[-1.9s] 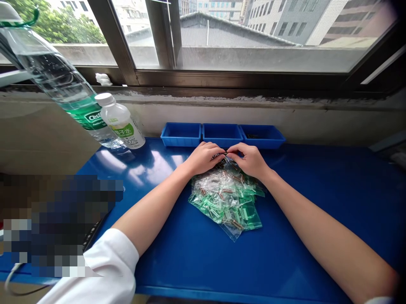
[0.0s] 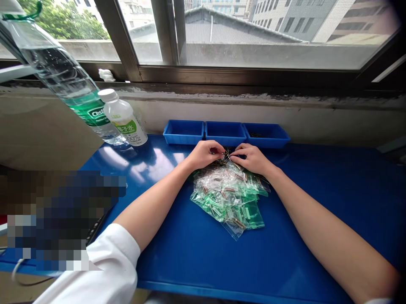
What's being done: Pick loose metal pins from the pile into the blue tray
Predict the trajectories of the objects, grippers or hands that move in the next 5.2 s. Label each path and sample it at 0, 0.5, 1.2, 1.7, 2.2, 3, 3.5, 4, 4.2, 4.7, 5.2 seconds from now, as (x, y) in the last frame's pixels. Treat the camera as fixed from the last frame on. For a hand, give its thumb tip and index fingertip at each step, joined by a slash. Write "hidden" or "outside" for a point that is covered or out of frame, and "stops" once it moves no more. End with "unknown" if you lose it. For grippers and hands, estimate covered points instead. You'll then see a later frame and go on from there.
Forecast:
thin metal pin: hidden hidden (226, 150) (257, 130) hidden hidden hidden hidden hidden hidden hidden
thin metal pin: hidden hidden hidden hidden hidden hidden hidden (234, 156) (235, 155) (227, 153) (227, 152)
left hand: (225, 155)/(225, 153) (224, 148)/(221, 145) (226, 149)/(222, 145) (210, 144)/(215, 142) (211, 149)/(214, 148) (218, 153)/(218, 152) (219, 154)/(218, 154) (218, 153)/(218, 153) (219, 151)/(218, 151) (226, 154)/(224, 157) (224, 152)/(224, 152)
right hand: (231, 158)/(229, 157) (234, 155)/(231, 156) (230, 152)/(229, 155) (260, 134)/(261, 136) (265, 135)/(266, 137) (236, 153)/(234, 150) (235, 153)/(231, 152) (237, 153)/(236, 156) (237, 151)/(236, 154) (231, 154)/(227, 155) (231, 153)/(231, 155)

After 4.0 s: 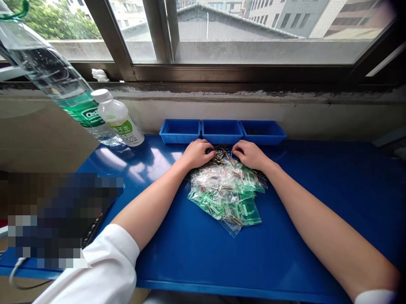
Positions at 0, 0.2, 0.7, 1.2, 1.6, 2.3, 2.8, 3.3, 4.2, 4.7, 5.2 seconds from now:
thin metal pin: (232, 154) (232, 153) (224, 151) (224, 150) (224, 148) (258, 131) hidden hidden hidden hidden hidden
left hand: (215, 151)/(215, 151) (216, 149)/(215, 150) (222, 152)/(221, 155) (220, 150)/(221, 150) (220, 149)/(220, 149) (219, 157)/(222, 149) (222, 160)/(222, 152) (222, 160)/(223, 154) (221, 156)/(221, 158) (218, 151)/(220, 151) (225, 153)/(227, 150)
right hand: (234, 151)/(233, 154) (234, 149)/(233, 152) (228, 151)/(224, 153) (228, 151)/(228, 153) (229, 148)/(230, 151) (263, 132)/(263, 136) (244, 141)/(243, 143) (229, 154)/(229, 150) (230, 155)/(232, 150) (233, 149)/(235, 149) (230, 148)/(230, 149)

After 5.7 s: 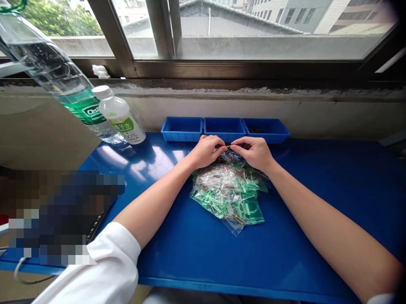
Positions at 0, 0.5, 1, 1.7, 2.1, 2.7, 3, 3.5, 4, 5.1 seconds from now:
thin metal pin: (228, 146) (228, 145) (228, 145) (250, 128) (263, 126) hidden hidden hidden hidden hidden
right hand: (231, 147)/(230, 146) (232, 147)/(229, 146) (232, 146)/(231, 148) (255, 131)/(254, 132) (268, 129)/(267, 130) (268, 130)/(265, 131) (246, 140)/(245, 139) (234, 153)/(232, 148) (236, 148)/(238, 151) (235, 144)/(236, 145)

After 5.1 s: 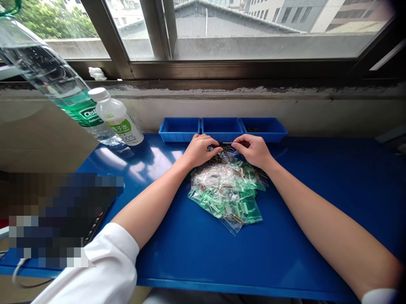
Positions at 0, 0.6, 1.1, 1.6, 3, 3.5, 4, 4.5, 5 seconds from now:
thin metal pin: (228, 145) (256, 130) hidden hidden hidden hidden hidden hidden hidden
thin metal pin: hidden hidden hidden (229, 151) (227, 144) (226, 146) (224, 144) (230, 140) hidden
left hand: (222, 148)/(219, 147) (219, 154)/(220, 154) (218, 155)/(220, 156) (217, 155)/(220, 156) (224, 152)/(226, 146) (226, 151)/(227, 152) (221, 145)/(221, 146) (219, 146)/(219, 148) (214, 148)/(216, 147)
right hand: (233, 143)/(234, 144) (261, 129)/(260, 131) (233, 148)/(233, 145) (231, 151)/(230, 151) (230, 143)/(230, 142) (227, 145)/(225, 143) (228, 146)/(226, 147) (234, 141)/(236, 142) (260, 126)/(267, 136)

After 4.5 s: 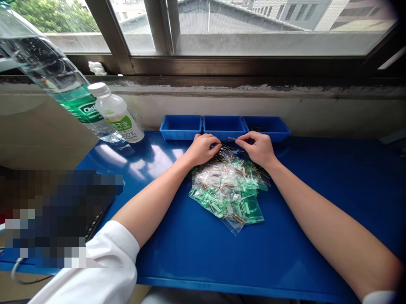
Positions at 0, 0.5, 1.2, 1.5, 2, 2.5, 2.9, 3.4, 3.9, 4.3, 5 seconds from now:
thin metal pin: hidden hidden hidden hidden (229, 143) (228, 147) (225, 146) (228, 143) (255, 127) hidden hidden
left hand: (220, 145)/(221, 147) (215, 147)/(217, 146) (216, 148)/(219, 149) (216, 149)/(219, 150) (218, 148)/(220, 144) (226, 146)/(227, 147) (220, 137)/(223, 139) (224, 149)/(226, 143) (218, 149)/(221, 149) (218, 149)/(225, 144) (218, 148)/(220, 150)
right hand: (237, 140)/(238, 140) (263, 125)/(270, 135) (230, 149)/(227, 147) (234, 147)/(229, 147) (234, 144)/(235, 147) (230, 146)/(231, 151) (229, 147)/(229, 149) (234, 142)/(233, 143) (260, 130)/(259, 133) (259, 129)/(261, 131) (236, 144)/(237, 146)

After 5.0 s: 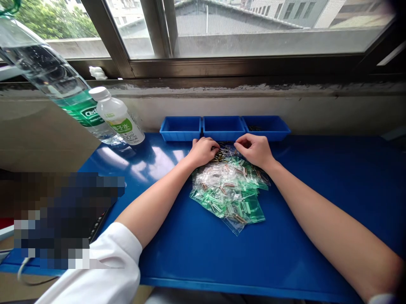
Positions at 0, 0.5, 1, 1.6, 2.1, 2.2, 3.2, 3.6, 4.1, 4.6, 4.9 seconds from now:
thin metal pin: hidden (223, 150) (226, 147) (248, 130) (256, 126) hidden hidden hidden hidden hidden hidden
thin metal pin: hidden hidden hidden hidden hidden hidden (228, 150) (226, 141) (228, 143) (257, 125) hidden
right hand: (235, 144)/(236, 145) (225, 152)/(224, 150) (229, 146)/(230, 152) (252, 132)/(253, 138) (262, 128)/(257, 132) (260, 128)/(257, 131) (231, 150)/(232, 150) (233, 144)/(234, 144) (232, 144)/(232, 146) (261, 128)/(261, 131) (264, 128)/(266, 131)

